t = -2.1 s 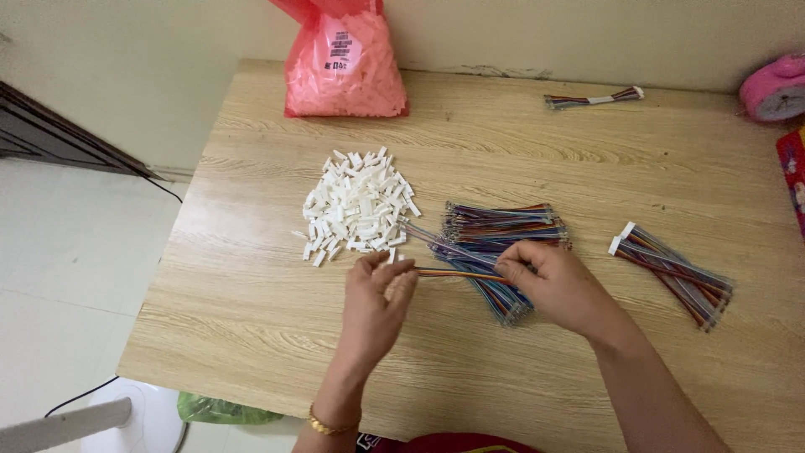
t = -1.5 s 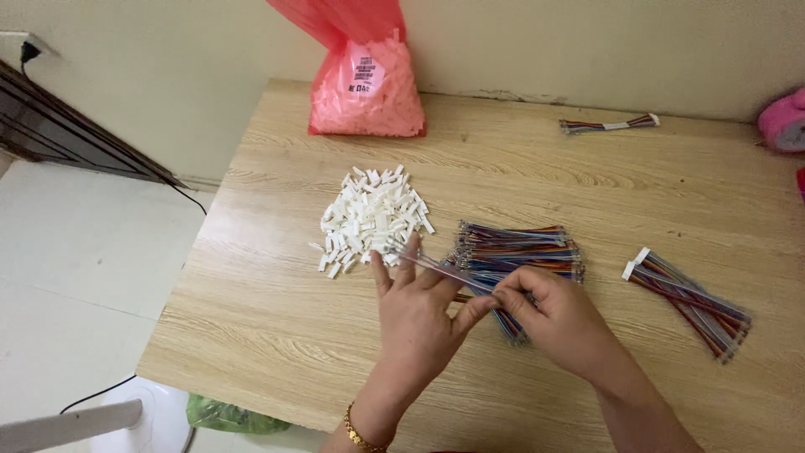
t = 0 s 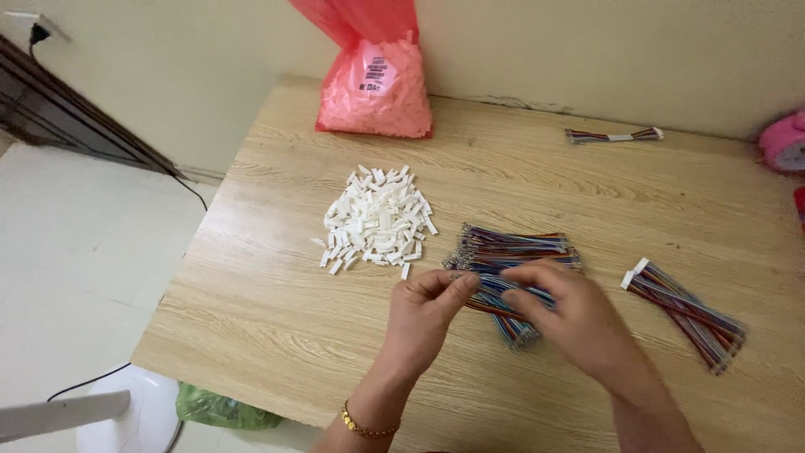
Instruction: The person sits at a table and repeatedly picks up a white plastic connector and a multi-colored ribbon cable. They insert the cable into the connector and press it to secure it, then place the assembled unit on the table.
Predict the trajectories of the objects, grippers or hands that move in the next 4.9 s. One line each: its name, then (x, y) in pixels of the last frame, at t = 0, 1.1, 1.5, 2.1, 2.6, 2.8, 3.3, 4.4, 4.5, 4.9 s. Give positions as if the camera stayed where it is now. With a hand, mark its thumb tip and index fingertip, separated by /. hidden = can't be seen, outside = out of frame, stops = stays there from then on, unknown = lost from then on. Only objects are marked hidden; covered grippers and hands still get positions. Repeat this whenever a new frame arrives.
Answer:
multi-colored ribbon cable: (503, 289) (492, 301) (488, 310) (489, 310) (494, 316) (492, 313) (490, 309) (489, 309) (490, 310) (490, 319)
right hand: (509, 295)/(508, 276) (493, 298)/(498, 302) (494, 303)/(495, 313) (496, 303)/(499, 314) (497, 305)/(499, 316) (497, 303)/(499, 315) (498, 305)/(502, 313) (499, 305)/(501, 317) (499, 305)/(501, 317) (497, 312)/(501, 324)

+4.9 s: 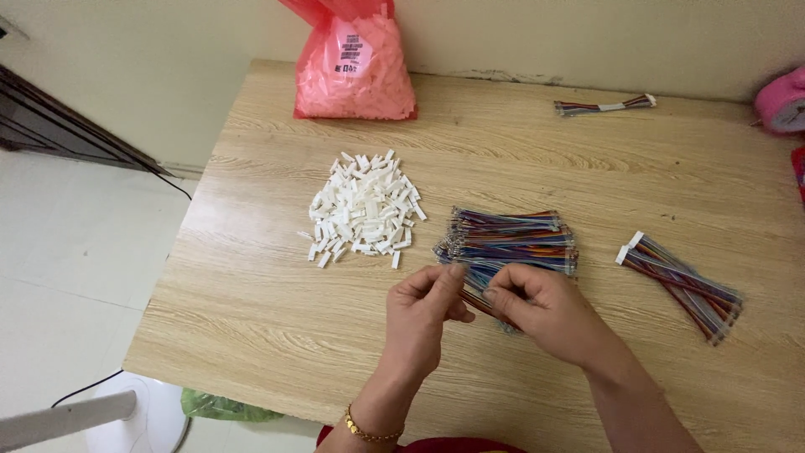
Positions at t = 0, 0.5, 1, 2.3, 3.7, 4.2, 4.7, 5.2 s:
multi-colored ribbon cable: (483, 301) (485, 299) (481, 290) (491, 303) (489, 326) (480, 312) stops
left hand: (454, 270)/(466, 279) (459, 272)/(465, 282) (450, 266)/(465, 281) (452, 267)/(467, 283) (443, 318)/(451, 312) (434, 291)/(444, 302) (433, 293)/(455, 293) (431, 290)/(449, 296)
right hand: (490, 293)/(494, 304) (493, 294)/(498, 302) (479, 280)/(484, 280) (487, 280)/(491, 292) (472, 294)/(476, 300) (471, 302)/(483, 309) (468, 309)/(483, 313) (466, 310)/(481, 310)

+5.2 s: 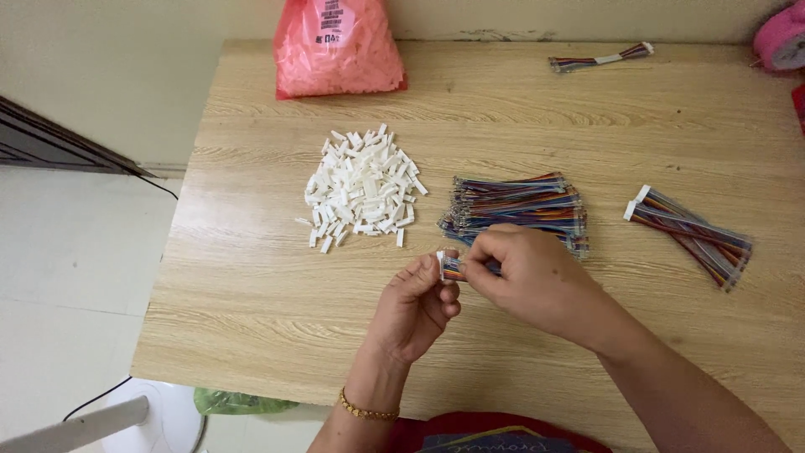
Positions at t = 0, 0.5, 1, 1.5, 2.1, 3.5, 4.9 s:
multi-colored ribbon cable: (473, 272) (474, 270) (479, 268) (479, 268) (480, 266) (496, 267) (499, 276)
white plastic connector: (440, 263) (441, 260) (445, 252) (444, 258) (444, 253) (455, 256) (461, 266)
left hand: (428, 256)/(446, 261) (428, 253)/(452, 252) (440, 257)/(454, 257) (432, 252)/(455, 255) (437, 257)/(456, 257) (452, 261)/(467, 258) (450, 260)/(471, 262)
right hand: (464, 269)/(479, 270) (465, 266)/(485, 268) (469, 263)/(486, 263) (467, 266)/(478, 263) (471, 271)/(484, 271) (475, 267)/(492, 269) (488, 277)/(497, 271)

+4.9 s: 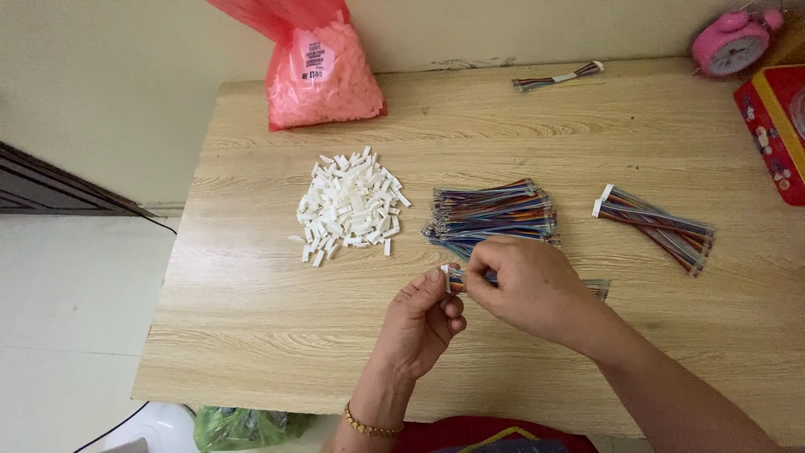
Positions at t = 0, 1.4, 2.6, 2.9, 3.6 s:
left hand: (434, 271)/(454, 271) (443, 275)/(455, 269) (453, 272)/(464, 270) (450, 278)/(463, 274) (444, 280)/(457, 280)

